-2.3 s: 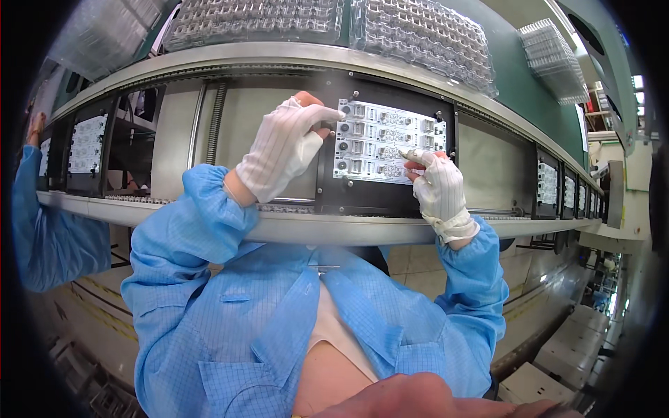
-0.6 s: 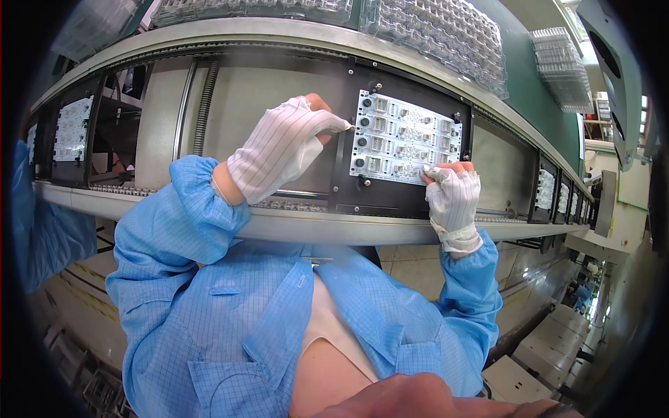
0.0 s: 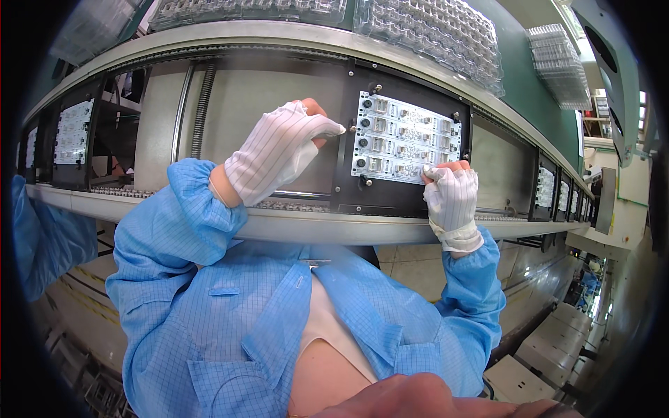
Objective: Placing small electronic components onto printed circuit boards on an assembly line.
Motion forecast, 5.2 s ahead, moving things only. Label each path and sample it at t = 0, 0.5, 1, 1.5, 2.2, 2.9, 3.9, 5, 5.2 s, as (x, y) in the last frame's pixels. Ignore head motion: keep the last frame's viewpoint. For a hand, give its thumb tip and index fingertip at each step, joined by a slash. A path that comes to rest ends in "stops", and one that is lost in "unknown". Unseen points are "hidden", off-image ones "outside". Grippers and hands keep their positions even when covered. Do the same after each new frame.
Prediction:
black carrier pallet with white circuit board: (407, 141) (407, 141) (407, 141) (407, 141) (407, 141) (407, 141) (407, 141) (339, 156) (293, 163)
left hand: (316, 141)/(337, 131) (341, 138)/(354, 130) (341, 183)/(363, 181) (342, 188)/(362, 188) (205, 160)/(230, 155) (248, 130)/(293, 115) (241, 120)/(264, 108) (247, 197)/(261, 198) (221, 194)/(223, 197)
right hand: (429, 180)/(431, 175) (442, 175)/(441, 173) (440, 169)/(443, 164) (439, 165)/(436, 155) (360, 184)/(355, 175) (408, 193)/(406, 187) (366, 180)/(350, 153) (384, 183)/(379, 158) (412, 158)/(409, 136)

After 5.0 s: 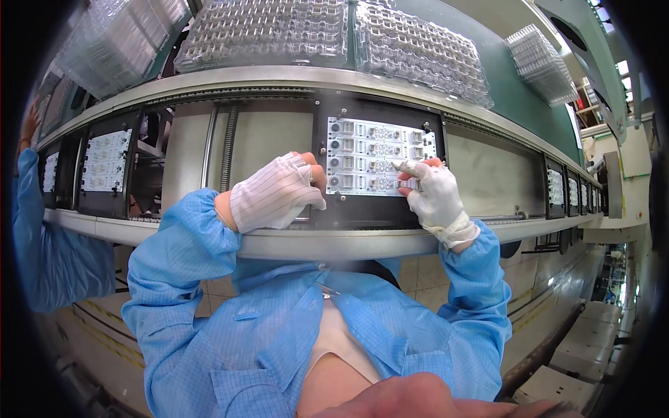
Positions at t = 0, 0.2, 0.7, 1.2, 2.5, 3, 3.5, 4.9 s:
black carrier pallet with white circuit board: (380, 159) (358, 158) (316, 168) (368, 172) stops
left hand: (303, 207)/(316, 206) (282, 206)/(284, 208) (286, 147)/(306, 133) (299, 153)/(321, 141) (343, 201)/(356, 189) (333, 174)/(349, 169) (302, 142)/(322, 119) (339, 152)/(359, 139)
right hand: (408, 188)/(402, 167) (426, 164)/(422, 146) (349, 142)/(352, 123) (365, 159)/(357, 147) (431, 170)/(410, 153) (426, 101)/(403, 75) (429, 128)/(402, 100) (392, 97)/(357, 73)

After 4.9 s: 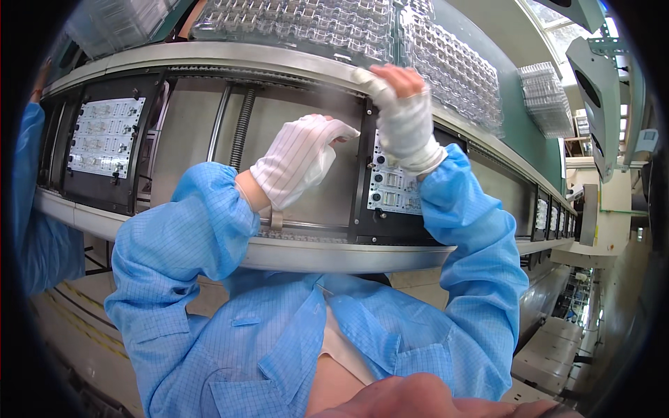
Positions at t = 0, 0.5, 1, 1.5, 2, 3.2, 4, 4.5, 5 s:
black carrier pallet with white circuit board: (104, 137) (104, 137) (104, 137) (104, 137) (104, 137) (240, 141) (331, 151) stops
left hand: (328, 145)/(351, 135) (339, 169)/(333, 155) (319, 163)/(323, 156) (304, 158)/(325, 133) (347, 115)/(357, 96) (159, 158)/(149, 136) (243, 32)/(256, 18) (305, 59)/(324, 39) (286, 87)/(309, 74)
right hand: (389, 97)/(361, 69) (431, 116)/(428, 77) (430, 182)/(446, 160) (436, 178)/(446, 156) (379, 177)/(374, 170) (406, 60)/(401, 44) (407, 49)/(405, 38) (408, 106)/(403, 88) (394, 126)/(398, 104)

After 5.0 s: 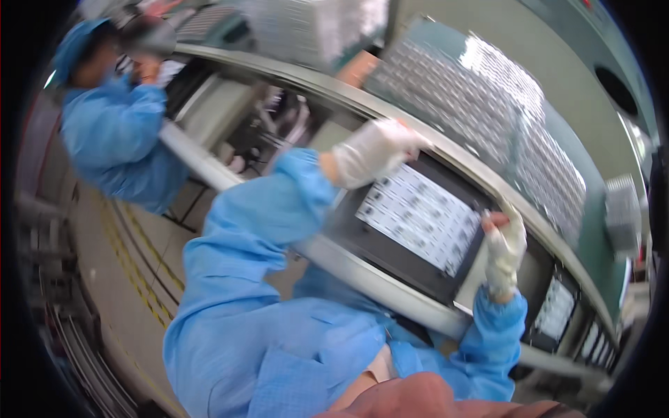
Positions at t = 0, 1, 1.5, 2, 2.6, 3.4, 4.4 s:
small metal connector: (485, 214) (478, 210) (478, 213) (467, 209) (465, 212) hidden hidden
small metal connector: hidden hidden hidden (402, 180) (415, 180) stops
left hand: (406, 151)/(429, 147) (380, 172)/(401, 171) (383, 175)/(406, 174) (388, 185)/(409, 176) (394, 175)/(415, 166) (388, 171)/(407, 167) (385, 170)/(406, 168)
right hand: (487, 223)/(498, 202) (460, 223)/(475, 203) (456, 229)/(470, 207) (467, 229)/(459, 201) (474, 233)/(467, 213) (468, 239)/(462, 223) (480, 241)/(468, 214)

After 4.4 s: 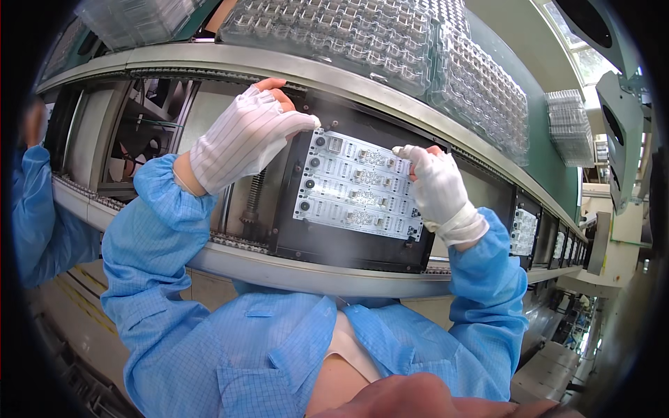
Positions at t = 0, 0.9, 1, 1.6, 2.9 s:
left hand: (288, 130)/(312, 121) (301, 30)/(316, 23) (299, 27)/(315, 22) (298, 161)/(322, 150) (301, 153)/(321, 137)
right hand: (421, 175)/(400, 150) (466, 94)/(463, 69) (457, 72)/(454, 52) (444, 66)/(442, 42) (405, 189)/(405, 143)

